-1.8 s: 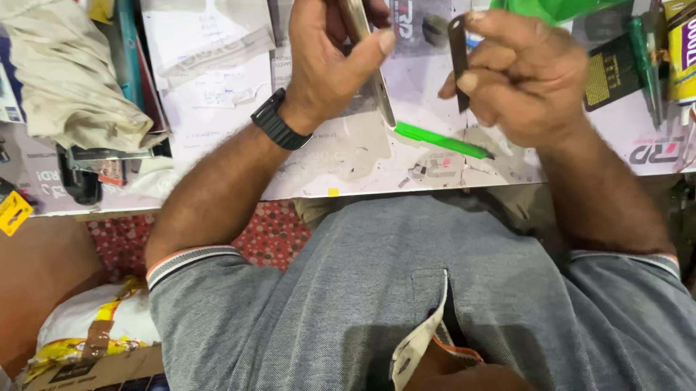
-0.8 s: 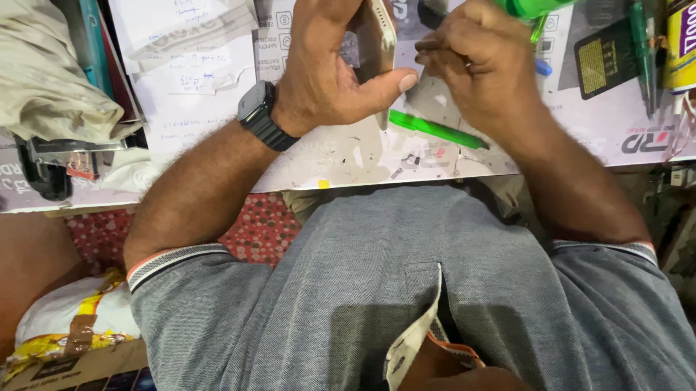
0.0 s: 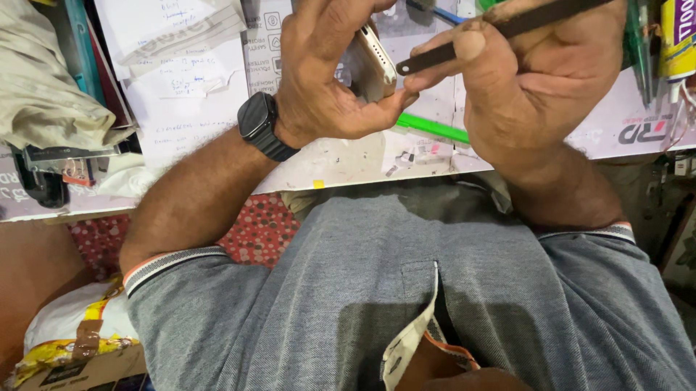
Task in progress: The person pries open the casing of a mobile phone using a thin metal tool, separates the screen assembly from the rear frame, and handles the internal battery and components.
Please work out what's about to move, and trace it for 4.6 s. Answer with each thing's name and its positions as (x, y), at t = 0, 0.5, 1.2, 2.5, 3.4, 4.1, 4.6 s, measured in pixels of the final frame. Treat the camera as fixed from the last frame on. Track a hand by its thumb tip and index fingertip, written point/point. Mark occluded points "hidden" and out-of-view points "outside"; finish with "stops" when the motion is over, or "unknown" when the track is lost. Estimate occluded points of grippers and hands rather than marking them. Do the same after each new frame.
gold smartphone: (371, 59) (372, 67) (402, 62) (381, 55) stops
thin dark metal blade: (511, 26) (510, 31) (528, 88) (525, 73) (535, 87) (542, 70) (531, 39)
left hand: (410, 80)/outside (400, 81)/(394, 8) (434, 85)/(421, 17) (402, 79)/outside (411, 91)/(396, 37) stops
right hand: (468, 36)/(486, 26) (456, 46)/(476, 35) (451, 79)/(468, 69) (461, 60)/(464, 60) (461, 65)/(470, 71) (474, 64)/(472, 53) (471, 67)/(474, 49)

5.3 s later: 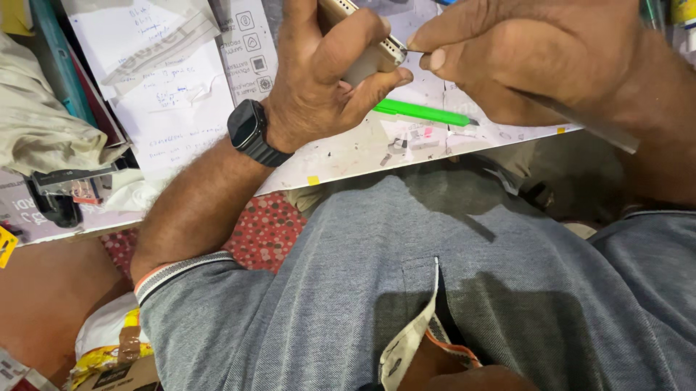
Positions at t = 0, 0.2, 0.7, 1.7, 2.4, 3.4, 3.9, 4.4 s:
gold smartphone: (364, 43) (367, 44) (364, 40) (338, 23) (335, 21) (334, 13) stops
thin dark metal blade: (524, 93) (528, 97) (554, 38) (519, 8) (490, 33) (514, 4) (506, 8) (495, 25)
left hand: (411, 81)/(381, 26) (405, 82)/(380, 22) (407, 68)/(374, 12) (384, 51)/outside (382, 55)/outside (382, 48)/outside (383, 45)/outside (383, 43)/outside
right hand: (449, 73)/(452, 52) (439, 68)/(432, 48) (454, 35)/(459, 20) (404, 12)/outside (399, 5)/(434, 6) (398, 7)/outside (395, 9)/outside (392, 1)/outside

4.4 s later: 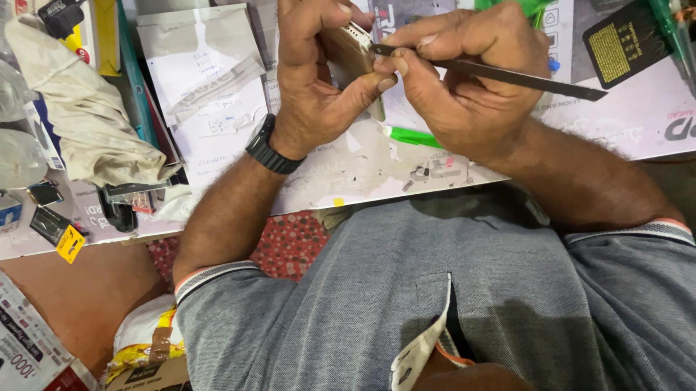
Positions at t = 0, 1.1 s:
thin dark metal blade: (489, 72) (476, 66)
right hand: (401, 50)/(440, 37) (400, 41)/(428, 44)

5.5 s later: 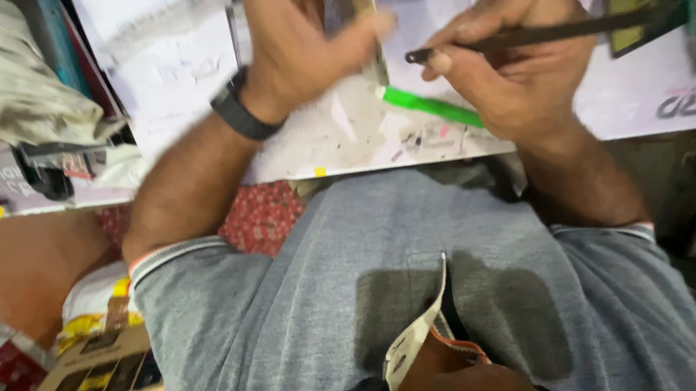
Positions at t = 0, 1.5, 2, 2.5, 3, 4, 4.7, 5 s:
gold smartphone: hidden (414, 43) (413, 41) (418, 45) (420, 45) (435, 43) (425, 28) (421, 28)
thin dark metal blade: (533, 35) outside outside outside outside (633, 70) (636, 48) (621, 54)
right hand: (446, 51)/(471, 31) (483, 14)/outside outside outside (494, 1)/outside (512, 29)/(555, 19) (508, 38)/(554, 26) (503, 39)/(548, 25)

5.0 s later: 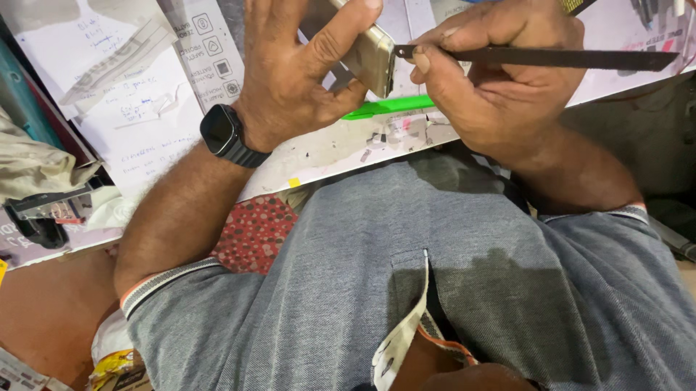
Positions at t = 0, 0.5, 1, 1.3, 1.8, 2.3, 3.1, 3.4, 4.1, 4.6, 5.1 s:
gold smartphone: (359, 48) (357, 55) (357, 45) (352, 37) (338, 41) (337, 41) (342, 48) (344, 49) (348, 51) stops
thin dark metal blade: (535, 56) (527, 58) (513, 14) (514, 6) (511, 58) (482, 80) (459, 97) (437, 119) (469, 84) (464, 50) (430, 97)
left hand: (352, 75)/(368, 10) (369, 110)/outside (374, 116)/outside (370, 100)/outside (367, 92)/outside (361, 66)/outside (353, 78)/outside unknown
right hand: (427, 53)/(460, 39) (419, 57)/(452, 41) (435, 31)/(438, 25) (429, 24)/(424, 18) (404, 54)/(438, 33) (393, 55)/(422, 54) (389, 69)/(411, 66) (383, 77)/(399, 78) (387, 66)/(415, 56) (381, 63)/(397, 57) (384, 75)/(393, 72)

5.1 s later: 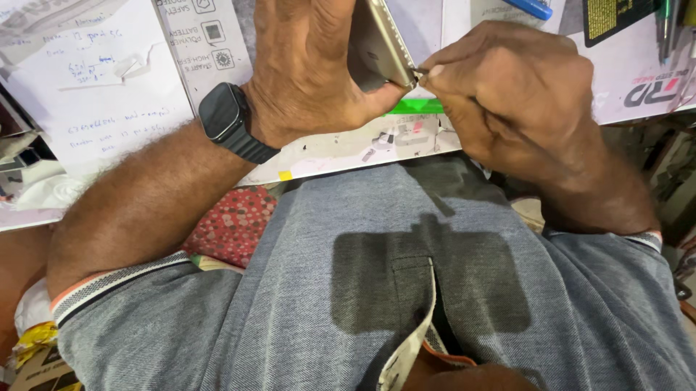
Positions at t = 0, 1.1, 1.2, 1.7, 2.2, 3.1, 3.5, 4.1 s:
gold smartphone: (381, 43) (386, 50) (384, 49) (387, 52) (391, 53) (384, 46) (388, 45) (390, 49)
thin dark metal blade: (484, 114) (482, 107) (481, 110) (548, 30) (531, 44) (499, 48) outside (517, 28)
left hand: (380, 80)/outside (377, 81)/outside (377, 82)/outside (374, 80)/outside (385, 93)/outside (385, 89)/outside (388, 86)/outside (392, 99)/outside
right hand: (431, 80)/(449, 80) (432, 70)/(448, 76) (432, 69)/(441, 76) (430, 53)/(448, 54) (435, 40)/(445, 39) (419, 28)/(432, 37) (433, 23)/(433, 24) (438, 35)/(440, 40)

